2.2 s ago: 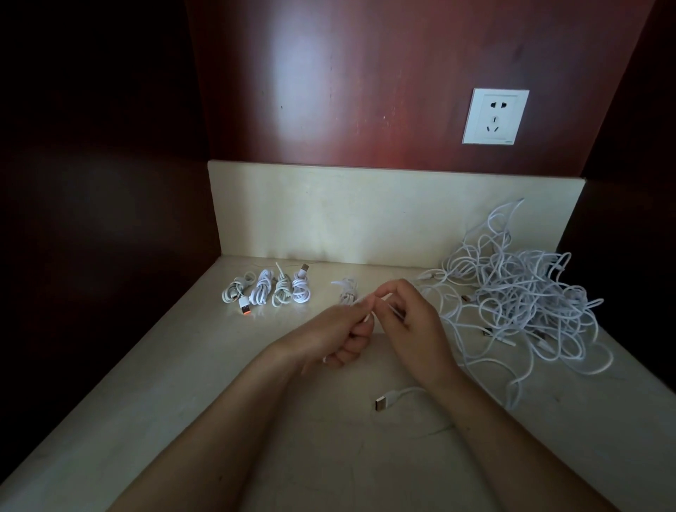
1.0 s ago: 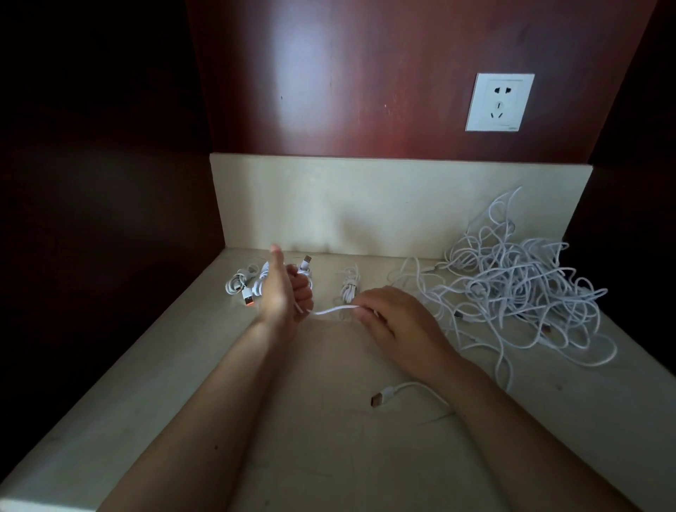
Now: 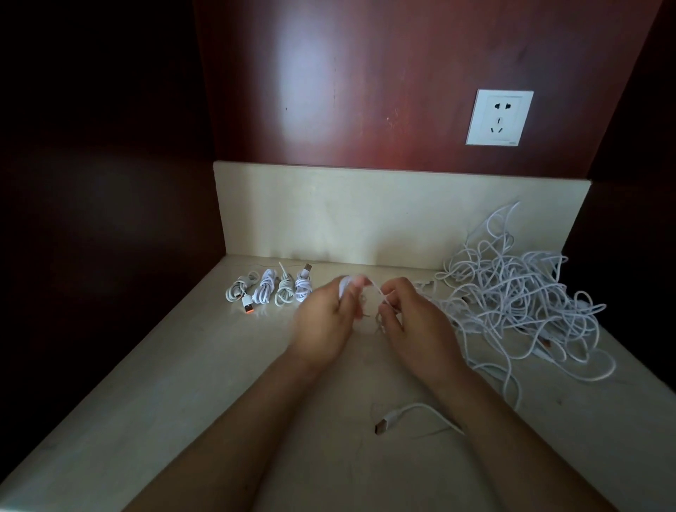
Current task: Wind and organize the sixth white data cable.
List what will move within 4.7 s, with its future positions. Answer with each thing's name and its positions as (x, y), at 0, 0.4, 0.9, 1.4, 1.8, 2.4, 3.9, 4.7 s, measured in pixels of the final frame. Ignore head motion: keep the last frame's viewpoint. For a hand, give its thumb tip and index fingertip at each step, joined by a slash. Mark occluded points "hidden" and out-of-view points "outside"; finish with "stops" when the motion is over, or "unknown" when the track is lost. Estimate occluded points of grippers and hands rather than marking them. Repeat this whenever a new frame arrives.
white USB data cable: (354, 287) (307, 286) (309, 289) (330, 311) (347, 334) (316, 285) (309, 281) (345, 300)
left hand: (358, 276)/(372, 293) (294, 252)/(312, 271) (295, 254)/(310, 274) (327, 265)/(333, 301) (370, 282)/(363, 341) (298, 251)/(331, 261) (311, 241)/(337, 249) (368, 277)/(364, 309)
right hand: (381, 305)/(381, 296) (388, 314)/(384, 307) (352, 318)/(371, 327) (352, 319)/(353, 328) (366, 301)/(372, 304) (367, 306)/(349, 290) (391, 305)/(387, 304) (374, 293)/(377, 287)

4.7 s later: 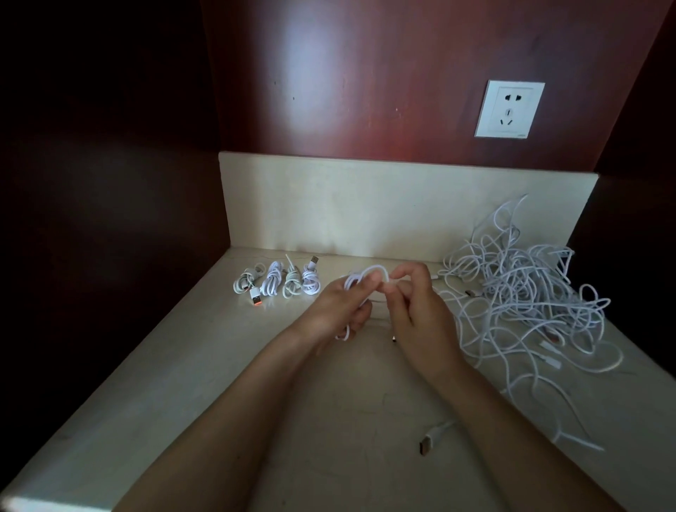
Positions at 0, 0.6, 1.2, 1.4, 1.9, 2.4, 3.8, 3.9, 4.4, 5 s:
white USB data cable: (357, 291) (339, 274) (321, 283) (361, 306) (344, 288) (323, 278) (303, 270) (311, 268) (343, 282) (296, 273)
left hand: (381, 269)/(377, 300) (340, 248)/(369, 267) (321, 243)/(328, 265) (372, 293)/(372, 321) (365, 280)/(355, 293) (341, 266)/(340, 277) (319, 248)/(316, 269) (329, 250)/(331, 269) (366, 267)/(369, 281) (311, 255)/(311, 267)
right hand: (386, 284)/(389, 279) (366, 306)/(368, 311) (393, 306)/(388, 304) (392, 323)/(388, 314) (404, 307)/(405, 296) (376, 306)/(379, 311) (383, 300)/(387, 287) (387, 289)/(394, 285) (363, 299)/(371, 275) (413, 278)/(401, 267)

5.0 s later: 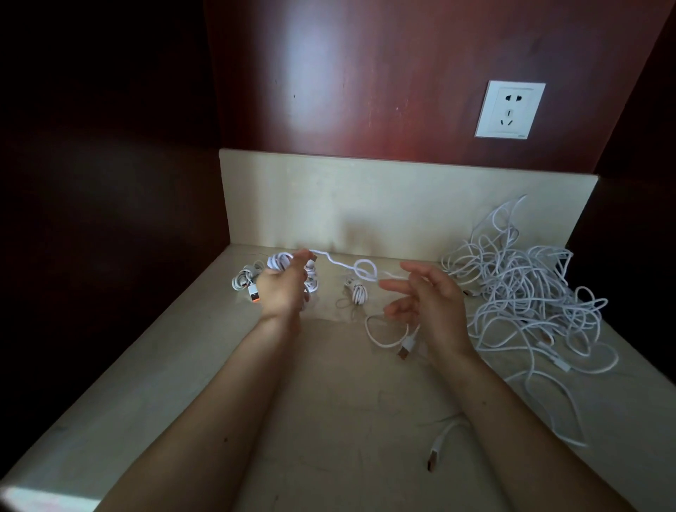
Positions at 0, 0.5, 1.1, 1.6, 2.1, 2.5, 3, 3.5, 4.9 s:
white USB data cable: (294, 270) (350, 288) (289, 279) (351, 322) (348, 290) (345, 278) (304, 272) (308, 274) (343, 293)
left hand: (309, 253)/(309, 265) (373, 273)/(365, 298) (279, 240)/(289, 256) (375, 271)/(371, 330) (365, 264)/(370, 302) (345, 245)/(363, 272) (297, 228)/(311, 255) (311, 232)/(312, 260) (375, 307)/(354, 297)
right hand: (411, 277)/(399, 266) (379, 286)/(374, 276) (358, 323)/(349, 328) (370, 291)/(371, 303) (380, 293)/(376, 294) (379, 302)/(369, 318) (357, 301)/(342, 317) (395, 277)/(383, 285) (408, 275)/(403, 251)

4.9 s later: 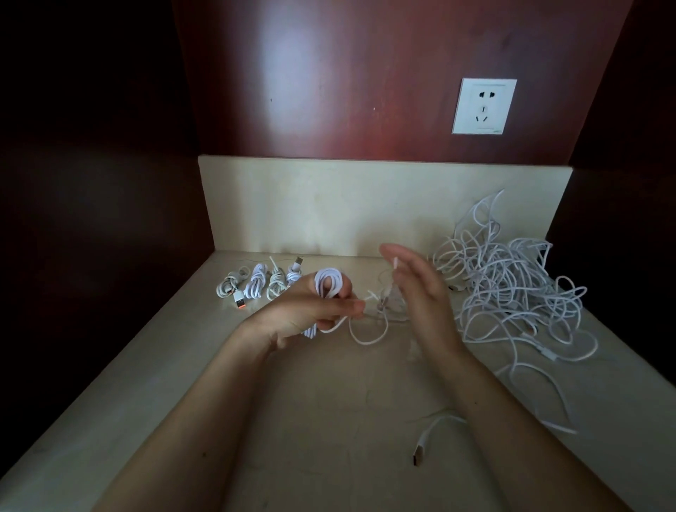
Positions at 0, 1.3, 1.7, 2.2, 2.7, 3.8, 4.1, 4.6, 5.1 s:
white USB data cable: (326, 295) (305, 274) (322, 286) (288, 282) (340, 320) (365, 307) (369, 297) (367, 298) (362, 309)
left hand: (359, 307)/(337, 299) (335, 275)/(315, 277) (350, 293)/(328, 291) (290, 244)/(295, 259) (360, 270)/(353, 315) (381, 329)/(397, 313) (374, 302)/(375, 305) (359, 260)/(343, 290) (362, 274)/(341, 304)
right hand: (391, 273)/(384, 250) (390, 271)/(386, 247) (379, 287)/(370, 254) (344, 319)/(333, 321) (369, 277)/(374, 298) (364, 287)/(364, 298) (371, 275)/(373, 281) (373, 274)/(370, 281) (372, 282)/(366, 288)

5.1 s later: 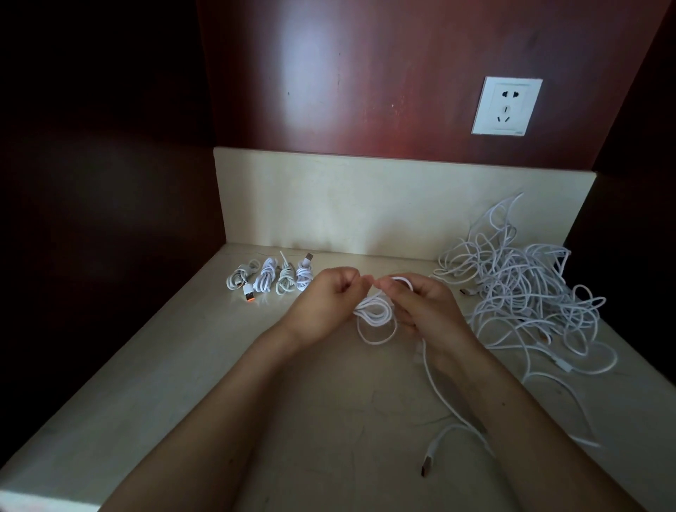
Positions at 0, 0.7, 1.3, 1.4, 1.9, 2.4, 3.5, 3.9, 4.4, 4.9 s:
white USB data cable: (372, 308) (352, 292) (391, 300) (389, 299) (389, 305) (359, 281) (374, 305) (360, 283) (377, 315) (362, 278)
left hand: (374, 273)/(350, 303) (353, 256)/(336, 283) (391, 277)/(387, 294) (388, 277)/(384, 291) (385, 275)/(375, 297) (345, 253)/(334, 281) (370, 268)/(354, 292) (345, 248)/(332, 274) (376, 276)/(357, 298) (341, 243)/(349, 263)
right hand: (384, 282)/(377, 287) (359, 301)/(352, 317) (409, 264)/(400, 282) (408, 263)/(396, 280) (399, 262)/(393, 286) (349, 310)/(351, 326) (378, 276)/(374, 291) (346, 309)/(336, 318) (377, 277)/(379, 292) (360, 289)/(355, 282)

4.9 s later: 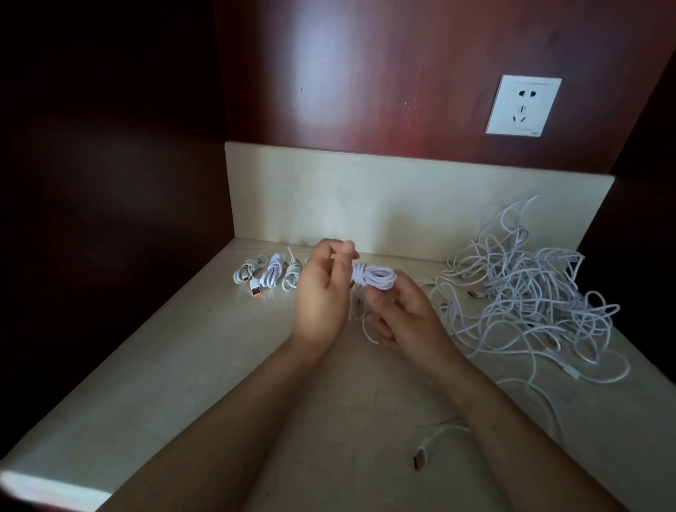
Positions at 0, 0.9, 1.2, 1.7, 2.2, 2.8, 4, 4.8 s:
white USB data cable: (369, 277) (382, 288) (378, 277) (370, 284) (373, 283) (376, 288) (323, 274) (328, 270)
left hand: (348, 241)/(356, 261) (382, 281)/(384, 284) (375, 273)/(375, 275) (377, 264)/(382, 268) (380, 265)/(382, 267) (380, 282)/(384, 285) (331, 280)/(334, 259) (338, 283)/(355, 258)
right hand: (366, 287)/(362, 280) (378, 285)/(380, 292) (385, 286)/(381, 273) (394, 277)/(387, 270) (393, 281)/(395, 275) (399, 280)/(402, 270) (354, 285)/(353, 277) (373, 313)/(383, 271)

